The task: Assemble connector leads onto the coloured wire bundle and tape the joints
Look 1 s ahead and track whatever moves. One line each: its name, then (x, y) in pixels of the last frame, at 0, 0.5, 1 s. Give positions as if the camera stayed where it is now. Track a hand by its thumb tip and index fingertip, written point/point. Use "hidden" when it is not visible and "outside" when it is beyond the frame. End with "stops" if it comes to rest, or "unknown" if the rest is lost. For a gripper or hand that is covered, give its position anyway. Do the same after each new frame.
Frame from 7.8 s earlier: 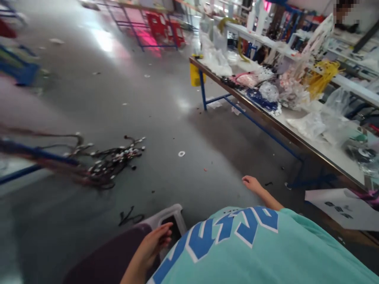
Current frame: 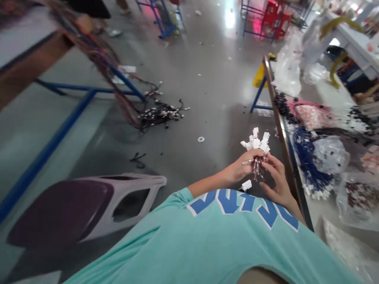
bunch of short brown leads with white connectors: (256, 155) (146, 161) outside
left hand: (264, 156)/(265, 156) (152, 158)/(156, 155) outside
right hand: (261, 181)/(259, 164) (168, 167)/(165, 160) (54, 161)/(63, 162)

